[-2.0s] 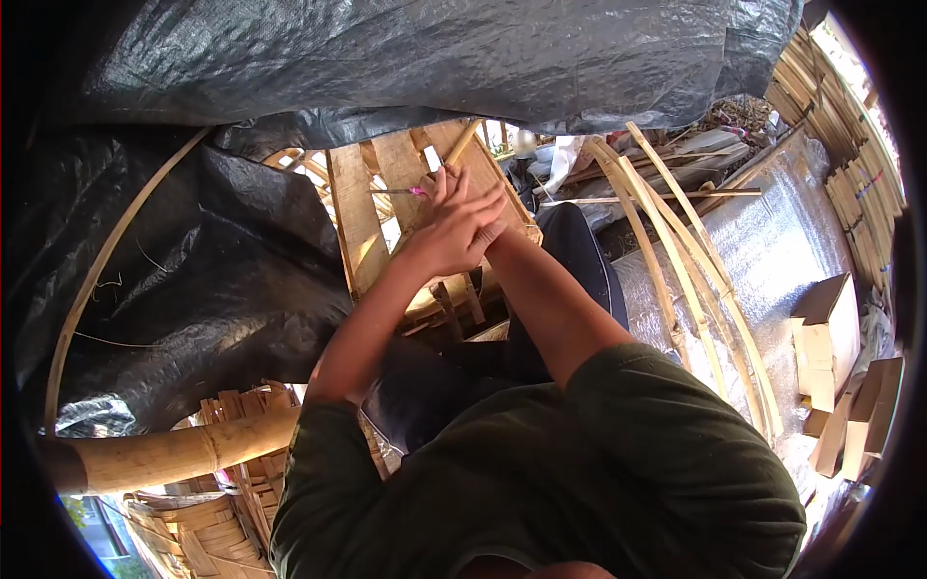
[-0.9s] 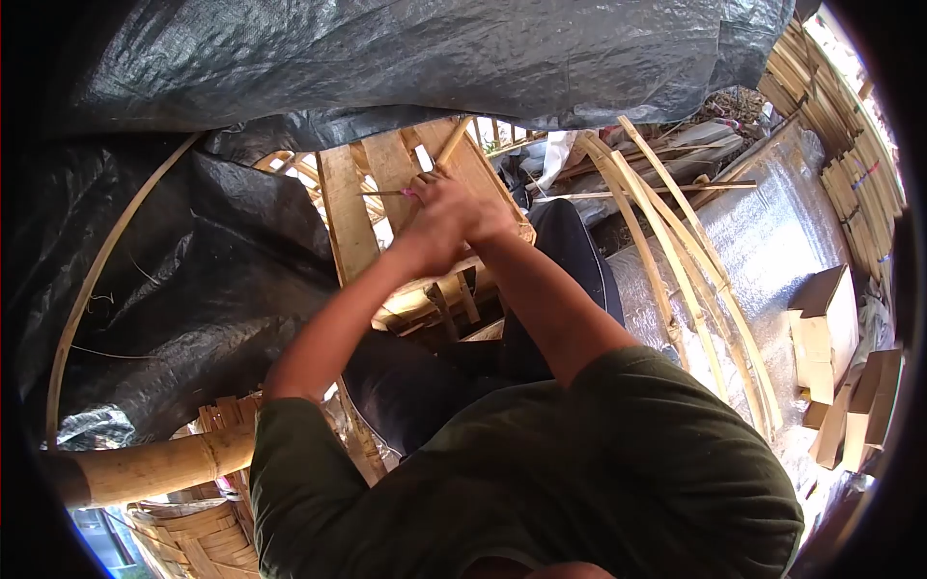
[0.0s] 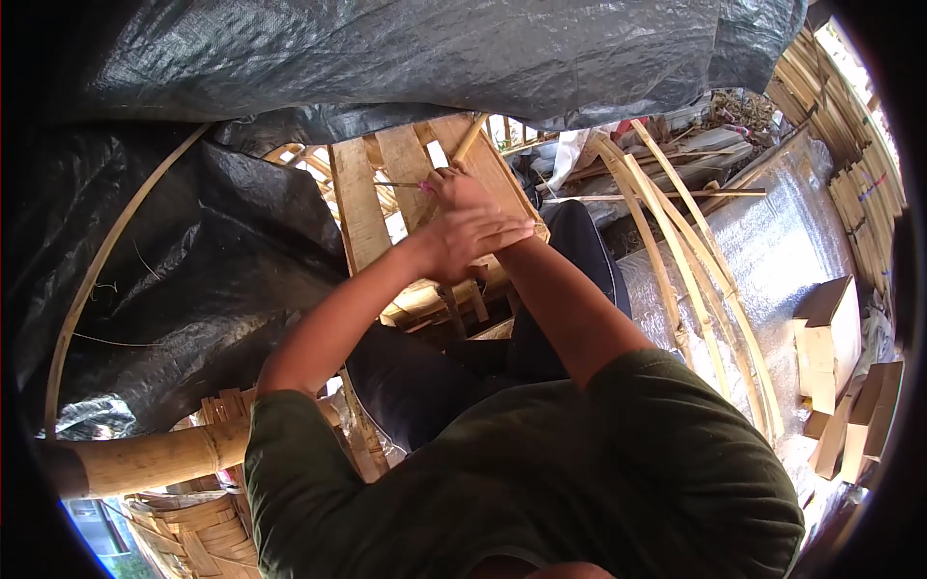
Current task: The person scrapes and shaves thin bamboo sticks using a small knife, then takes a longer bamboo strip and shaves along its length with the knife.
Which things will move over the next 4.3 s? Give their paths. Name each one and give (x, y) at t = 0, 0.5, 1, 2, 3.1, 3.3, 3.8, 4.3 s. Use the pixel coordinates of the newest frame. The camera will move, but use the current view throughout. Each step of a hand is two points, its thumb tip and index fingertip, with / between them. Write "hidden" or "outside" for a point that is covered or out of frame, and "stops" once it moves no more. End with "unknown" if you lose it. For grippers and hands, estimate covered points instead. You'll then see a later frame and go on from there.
small knife with pink handle: (420, 185) (422, 174) (350, 324) (331, 323) (614, 235) (618, 215) (563, 210) (517, 176)
thin curved bamboo strip: (469, 136) (469, 136) (469, 136) (469, 136) (469, 136) (451, 157) (402, 191) (349, 250)
left hand: (490, 241)/(518, 215) (426, 219)/(376, 201) (427, 220)/(406, 200) (429, 225)/(411, 204) (425, 224)/(406, 205) (424, 227)/(408, 213) (325, 275)/(325, 279) (243, 415)/(234, 410)
right hand: (432, 199)/(422, 179) (431, 181)/(432, 175) (355, 277)/(347, 302) (326, 289)/(326, 298) (625, 240)/(602, 258) (617, 215)/(601, 221) (561, 216)/(556, 229) (506, 207)/(514, 195)

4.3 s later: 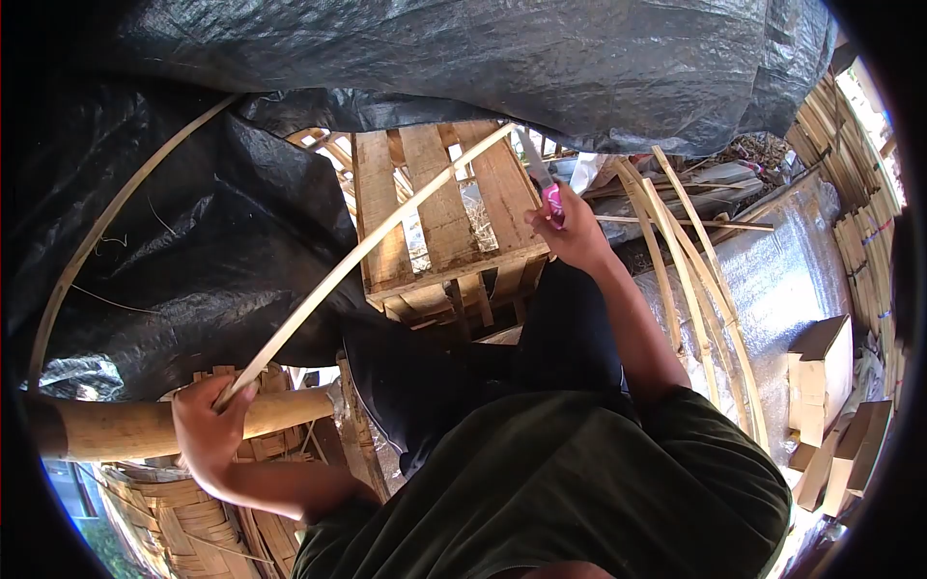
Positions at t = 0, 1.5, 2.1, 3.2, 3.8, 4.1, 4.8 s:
small knife with pink handle: (547, 185) (730, 249) (787, 305) hidden (737, 328) (737, 328) (788, 349)
thin curved bamboo strip: (380, 234) (578, 232) (638, 159) (801, 234) (783, 265) stops
long flat bamboo strip: hidden hidden (726, 312) (726, 312) (726, 312) (727, 313) (782, 314)
left hand: (244, 391)/(235, 385) (347, 261)/(362, 214) (514, 269)/(556, 216) (634, 320)/(677, 278) (622, 323)/(656, 285) (617, 327)/(653, 291) (605, 329)/(641, 294)
right hand: (533, 213)/(542, 203) (726, 255)/(731, 244) (781, 300)/(786, 303) (800, 295)/(799, 294) (732, 331)/(741, 331) (732, 332)/(736, 336) (791, 351)/(789, 353)

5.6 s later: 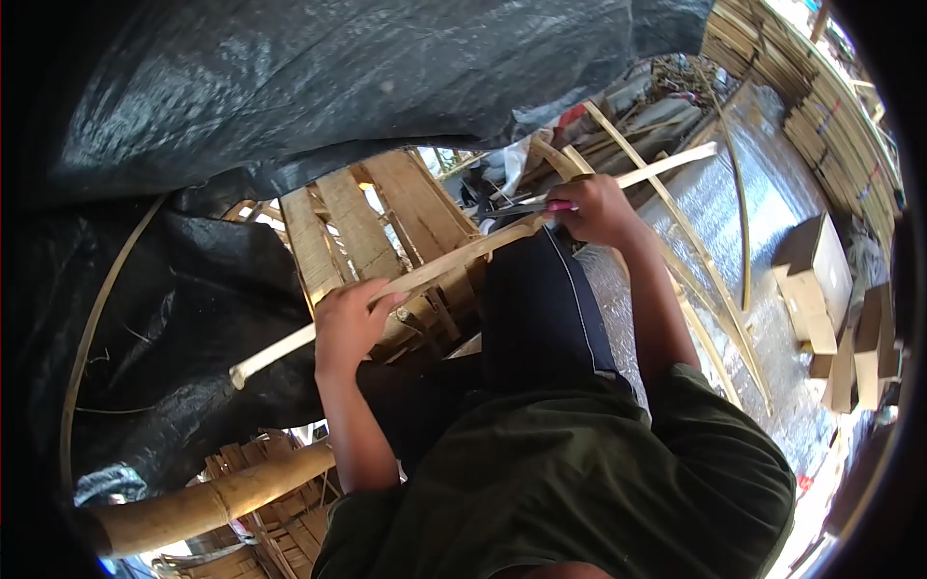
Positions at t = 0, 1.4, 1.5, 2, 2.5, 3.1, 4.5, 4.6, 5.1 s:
small knife with pink handle: (545, 207) (492, 238) (492, 233) (478, 222) (412, 232) (406, 262) stops
long flat bamboo strip: (495, 240) (374, 228) (369, 228) (404, 229) (384, 236) stops
left hand: (397, 296)/(382, 279) (373, 238)/(368, 245) (368, 240)/(365, 245) (374, 256)/(373, 248) (358, 261)/(350, 240) (372, 271)/(375, 265) (378, 265)/(379, 266) stops
right hand: (556, 212)/(555, 206) (490, 250)/(505, 251) (488, 246)/(502, 249) (467, 233)/(481, 237) (414, 239)/(409, 228) (412, 265)/(405, 264) (461, 394)/(448, 359) stops

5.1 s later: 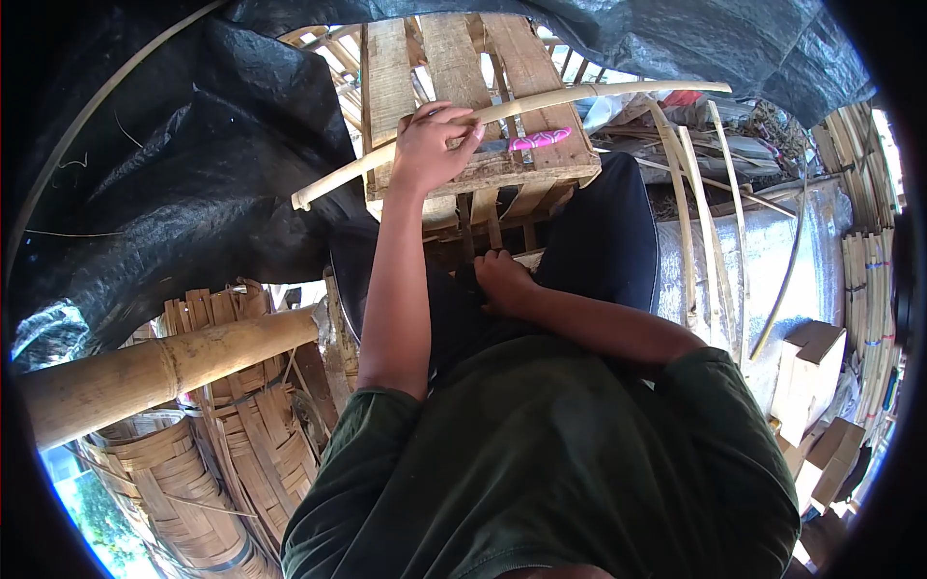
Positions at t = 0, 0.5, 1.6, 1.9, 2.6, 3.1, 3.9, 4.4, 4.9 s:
small knife with pink handle: (514, 143) (514, 143) (514, 143) (514, 143) (508, 139) (595, 117) (608, 83) (602, 88) (610, 82)
long flat bamboo strip: (494, 113) (493, 113) (496, 113) (500, 111) (506, 109) (522, 106) (517, 102) (512, 103) (504, 105)
black smartphone: hidden (501, 256) (487, 255) (475, 282) hidden hidden hidden hidden hidden
left hand: (479, 133)/(475, 134) (480, 132)/(474, 133) (481, 130)/(478, 130) (481, 134)/(476, 129) (476, 132)/(475, 126) (473, 132)/(463, 113) (469, 125)/(457, 125) stops
right hand: (489, 310)/(488, 268) (506, 236)/(468, 248) (471, 254)/(482, 230) (476, 297)/(495, 257) (534, 143)/(534, 129) (610, 143)/(609, 128) (597, 84)/(604, 97) stops

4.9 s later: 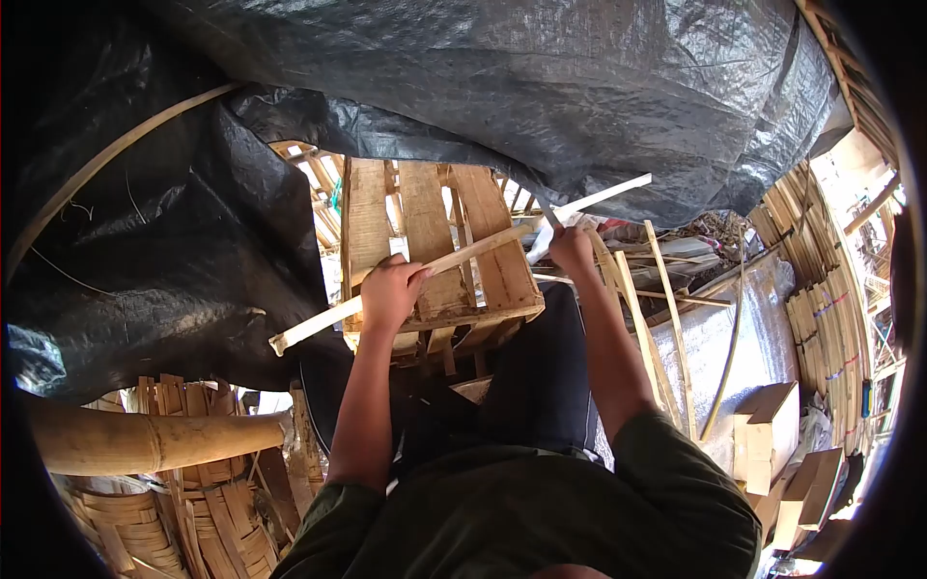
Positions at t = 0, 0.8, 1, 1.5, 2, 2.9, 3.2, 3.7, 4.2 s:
small knife with pink handle: (555, 223) (563, 214) (553, 218) (577, 224) (601, 283) (513, 233) (533, 209) (557, 225) (568, 223)
long flat bamboo strip: (463, 255) (460, 255) (461, 256) (466, 253) (466, 252) (471, 252) (481, 241) (498, 240) (501, 240)
left hand: (428, 272)/(418, 269) (424, 273)/(415, 273) (426, 272)/(416, 271) (422, 275)/(414, 270) (423, 273)/(412, 267) (388, 281)/(380, 275) (396, 271)/(386, 268) (418, 268)/(410, 267) (423, 267)/(411, 265)
right hand: (539, 230)/(545, 242) (570, 215)/(570, 225) (555, 214)/(558, 230) (576, 227)/(578, 243) (603, 285)/(581, 290) (507, 239)/(515, 234) (528, 219)/(533, 220) (559, 224)/(559, 237) (564, 224)/(562, 240)

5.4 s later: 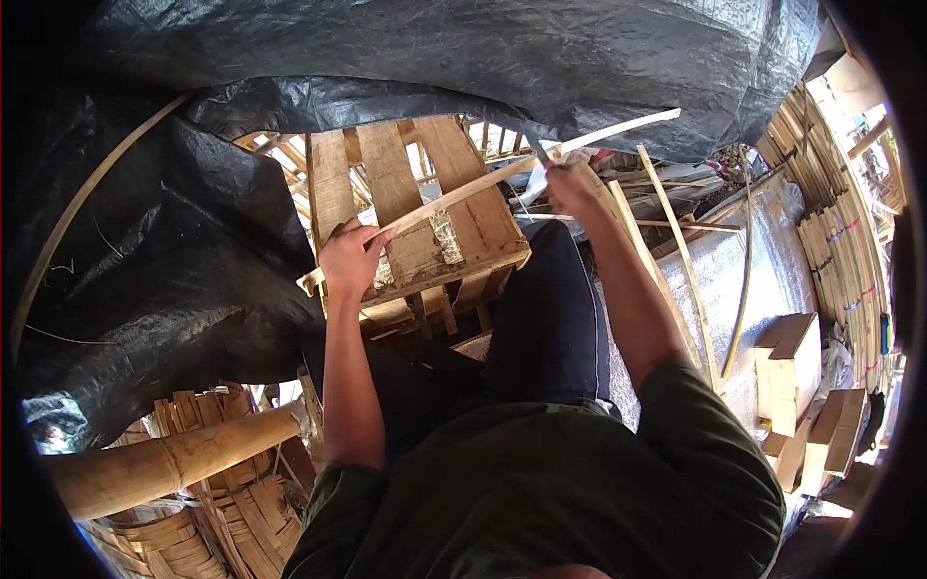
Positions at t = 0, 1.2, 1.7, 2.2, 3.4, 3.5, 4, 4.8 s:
small knife with pink handle: (546, 162) (542, 164) (561, 158) (572, 147) (538, 155) (573, 140) (557, 152) (579, 145)
long flat bamboo strip: (481, 184) (476, 187) (476, 185) (473, 185) (449, 192) (452, 189) (473, 182) (477, 182)
right hand: (547, 164)/(546, 179) (552, 161)/(548, 169) (567, 158)/(555, 175) (567, 146)/(559, 164) (547, 150)/(540, 172) (557, 150)/(548, 169) (552, 149)/(544, 166) (574, 145)/(565, 161)

